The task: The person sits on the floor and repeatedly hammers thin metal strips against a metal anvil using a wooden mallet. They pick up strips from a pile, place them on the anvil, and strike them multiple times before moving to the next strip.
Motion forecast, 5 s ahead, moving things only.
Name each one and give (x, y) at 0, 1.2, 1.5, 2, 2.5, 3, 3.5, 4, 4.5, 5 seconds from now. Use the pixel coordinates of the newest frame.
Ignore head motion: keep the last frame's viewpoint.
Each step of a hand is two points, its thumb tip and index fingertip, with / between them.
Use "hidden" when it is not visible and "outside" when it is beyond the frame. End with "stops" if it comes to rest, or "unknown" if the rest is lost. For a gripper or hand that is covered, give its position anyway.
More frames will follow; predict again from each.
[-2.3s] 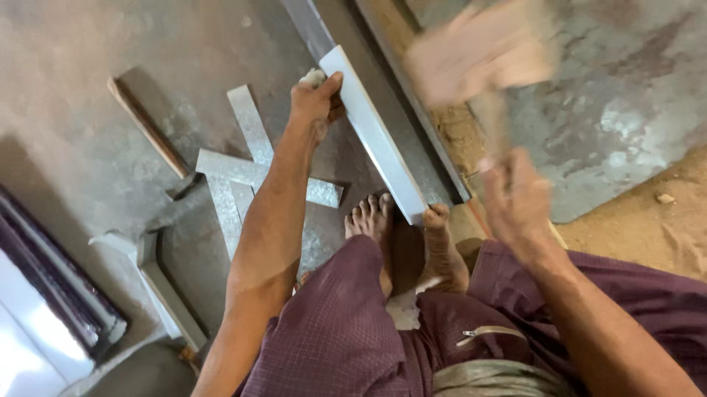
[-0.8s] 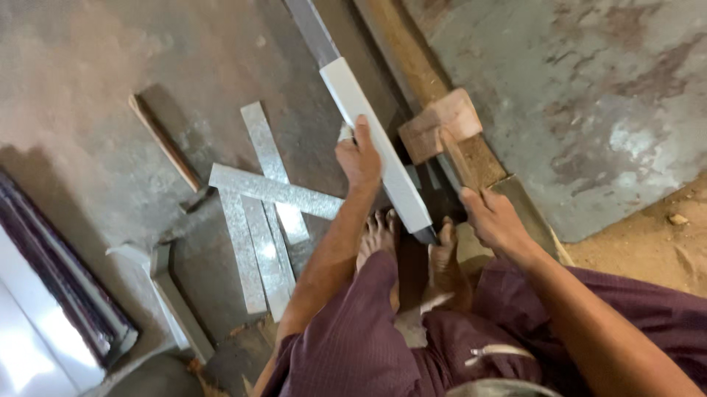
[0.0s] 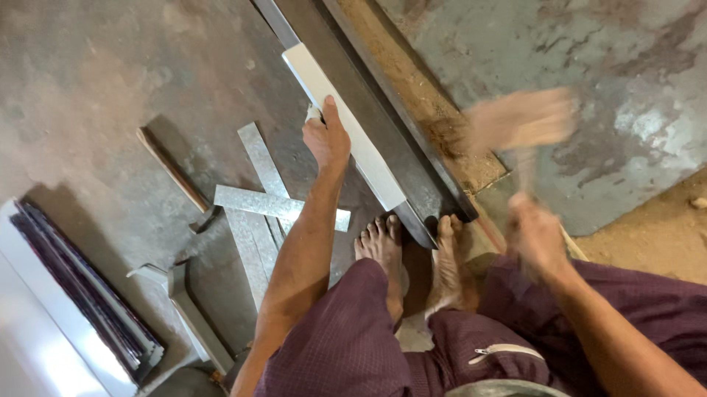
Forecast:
wooden mallet: (523, 135) (444, 83) (409, 77) (465, 167) (539, 114) (521, 152) (494, 158) (409, 16) outside (429, 112)
folded metal strip: (345, 127) (372, 164) (378, 171) (370, 160) (346, 101) (364, 119) (384, 153) (383, 153) (383, 152) (384, 157)
left hand: (328, 95)/(330, 103) (354, 136)/(362, 153) (360, 142)/(363, 154) (358, 144)/(350, 139) (338, 98)/(338, 87) (354, 114)/(346, 110) (373, 143)/(369, 141) (372, 146)/(370, 150) (326, 76)/(329, 85) (336, 81)/(324, 86)
right hand: (516, 207)/(507, 228) (452, 143)/(460, 170) (422, 139)/(437, 160) (487, 227)/(500, 226) (543, 222)/(548, 227) (529, 244)/(539, 238) (516, 243)/(525, 249) (407, 128)/(425, 123) (445, 112)/(456, 114) (453, 203)/(474, 199)

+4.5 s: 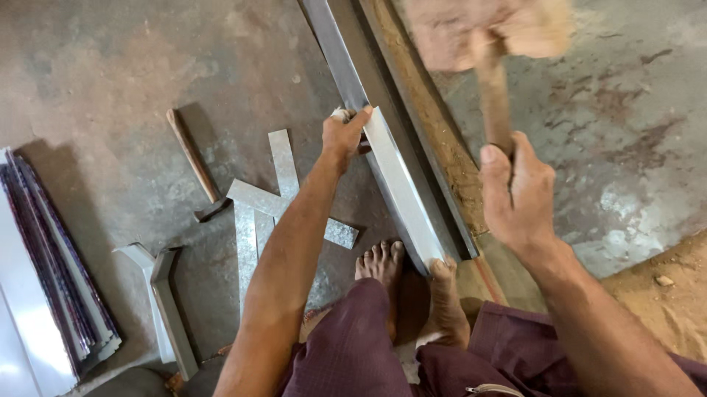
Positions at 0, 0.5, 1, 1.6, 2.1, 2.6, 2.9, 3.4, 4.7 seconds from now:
wooden mallet: (488, 46) (462, 157) (456, 226) (510, 187) (484, 186) (499, 199) (585, 195) (514, 170) (514, 188)
folded metal strip: (404, 185) (403, 191) (402, 188) (336, 226) (341, 229) (341, 224) (344, 225) (344, 224) (369, 198)
left hand: (371, 108)/(368, 117) (377, 115)/(363, 117) (378, 117)/(373, 121) (399, 201)/(396, 195) (397, 206)/(395, 203) (394, 206)/(387, 203) (392, 208)/(385, 204) (395, 209)/(388, 207) (388, 197)/(389, 179)
right hand: (490, 157)/(494, 162) (469, 241)/(486, 241) (495, 285)/(506, 284) (522, 238)/(516, 267) (489, 259)/(501, 259) (494, 254)/(495, 264) (515, 244)/(498, 259) (489, 221)/(478, 243) (490, 248)/(506, 243)

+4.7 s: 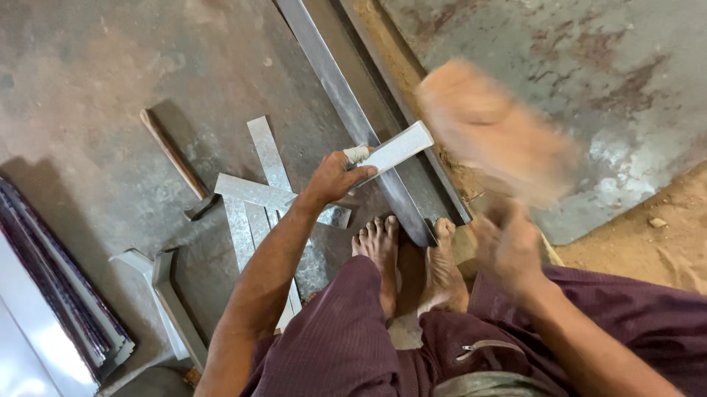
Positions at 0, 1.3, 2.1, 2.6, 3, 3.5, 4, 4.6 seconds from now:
wooden mallet: (497, 143) hidden hidden hidden (516, 163) (502, 151) (496, 140) (490, 161)
folded metal strip: (353, 173) (212, 301) (170, 299) (191, 294) (179, 292) stops
galvanized metal strip: hidden (262, 263) (262, 263) (262, 263) (262, 263) (265, 270) (277, 286) (176, 286)
galvanized metal strip: hidden (289, 282) (289, 282) (289, 282) (289, 282) (289, 282) (275, 259) (172, 216)
left hand: (374, 170)/(374, 152) (216, 284)/(211, 290) (179, 263)/(131, 254) (171, 270)/(157, 264) (281, 243)/(252, 242) (279, 258)/(263, 262) (294, 276)/(274, 276) (212, 247)/(190, 227)
right hand: (479, 207)/(495, 200) (384, 232)/(393, 229) (373, 254)/(376, 236) (374, 236)/(381, 228) (519, 213)/(532, 225) (504, 201)/(512, 212) (502, 202)/(507, 206) (450, 173)/(449, 156)

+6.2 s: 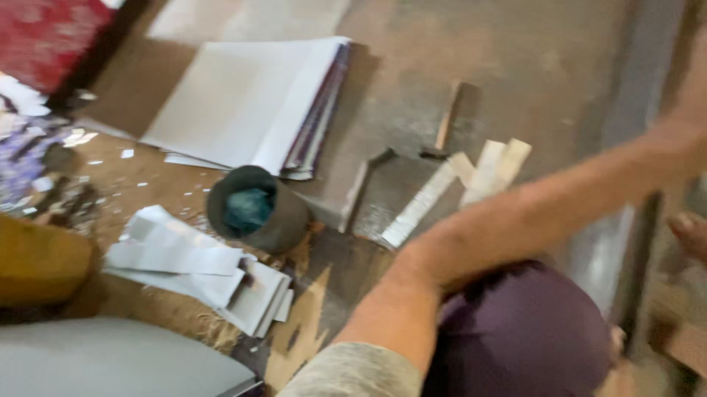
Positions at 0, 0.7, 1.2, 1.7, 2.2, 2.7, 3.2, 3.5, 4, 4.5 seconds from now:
wooden mallet: (679, 336) (679, 336) (679, 336) (679, 336) (690, 381) outside outside outside (652, 303) (656, 295)
galvanized metal strip: hidden hidden (647, 167) (612, 205) (611, 206) (618, 206) (617, 204) (622, 201) (608, 229) (602, 249)

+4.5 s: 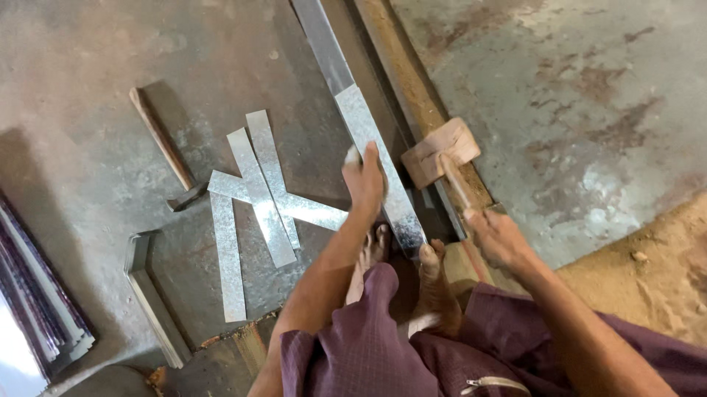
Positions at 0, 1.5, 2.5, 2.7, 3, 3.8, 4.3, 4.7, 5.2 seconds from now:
wooden mallet: (445, 162) (468, 28) (582, 178) (498, 193) (472, 159) (480, 93) (461, 54) (428, 87) (560, 148)
left hand: (368, 140)/(374, 142) (345, 89)/(358, 102) (345, 95)/(353, 112) (344, 95)/(354, 108) (343, 96)/(351, 110) (344, 98)/(351, 111) (345, 98)/(351, 114) (347, 98)/(350, 112) (357, 131)/(358, 148)
right hand: (471, 209)/(478, 230) (456, 133)/(459, 139) (504, 257)/(506, 258) (499, 275)/(507, 279) (486, 240)/(487, 232) (454, 164)/(458, 163) (436, 126)/(441, 138) (438, 149)/(454, 153) (497, 223)/(492, 224)

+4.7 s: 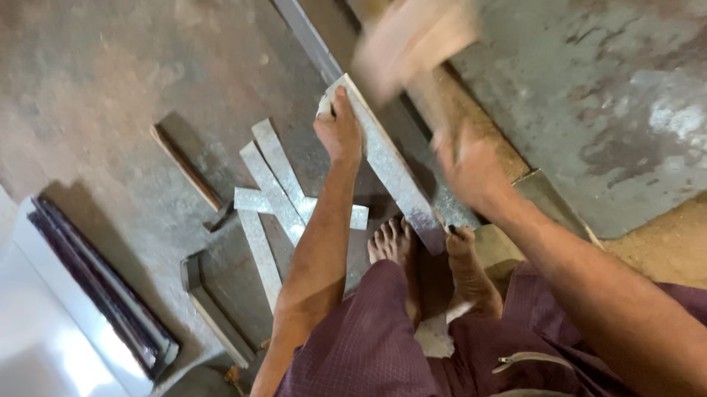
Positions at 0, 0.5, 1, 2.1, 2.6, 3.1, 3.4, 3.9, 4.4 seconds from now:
wooden mallet: (418, 57) (598, 93) (510, 121) hidden (542, 131) (542, 131) (527, 132) (491, 123) (566, 48)
galvanized metal strip: (387, 163) (386, 163) (375, 144) (507, 115) (396, 91) (278, 69) (346, 116) (346, 98) (340, 93)
left hand: (339, 87)/(348, 100) (358, 120)/(365, 136) (374, 146)/(380, 158) (424, 145)/(409, 143) (386, 162)/(377, 141) (348, 159)/(343, 154) (369, 158)/(367, 148) (371, 139)/(368, 132) (370, 139)/(364, 136)
right hand: (447, 124)/(469, 122) (532, 194)/(528, 195) (532, 198)/(538, 211) (506, 150)/(500, 120) (419, 152)/(409, 147) (467, 131)/(474, 112) (547, 185)/(572, 175) (526, 200)/(542, 199) (518, 174)/(524, 170)

